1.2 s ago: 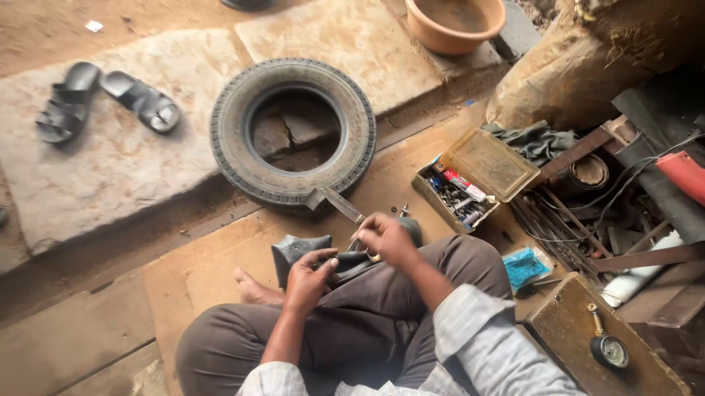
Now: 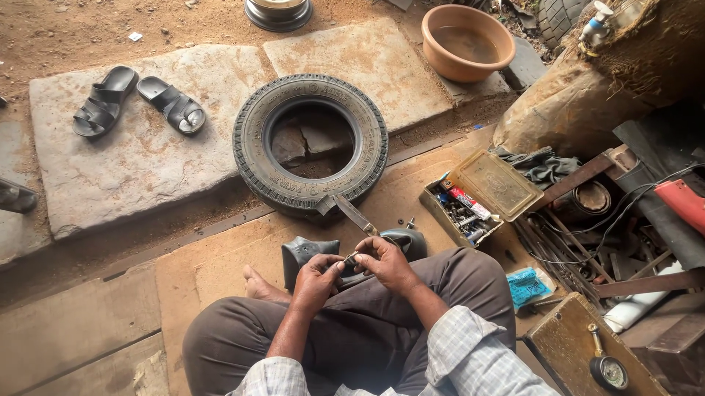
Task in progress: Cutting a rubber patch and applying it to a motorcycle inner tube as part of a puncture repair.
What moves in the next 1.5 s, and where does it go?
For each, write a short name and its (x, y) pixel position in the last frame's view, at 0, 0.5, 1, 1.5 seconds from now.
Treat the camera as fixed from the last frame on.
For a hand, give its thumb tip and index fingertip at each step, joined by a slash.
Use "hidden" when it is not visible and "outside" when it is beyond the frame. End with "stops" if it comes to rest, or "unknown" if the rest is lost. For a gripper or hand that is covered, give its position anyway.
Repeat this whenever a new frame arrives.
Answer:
right hand: (358, 255)/(357, 250) (355, 256)/(359, 270) stops

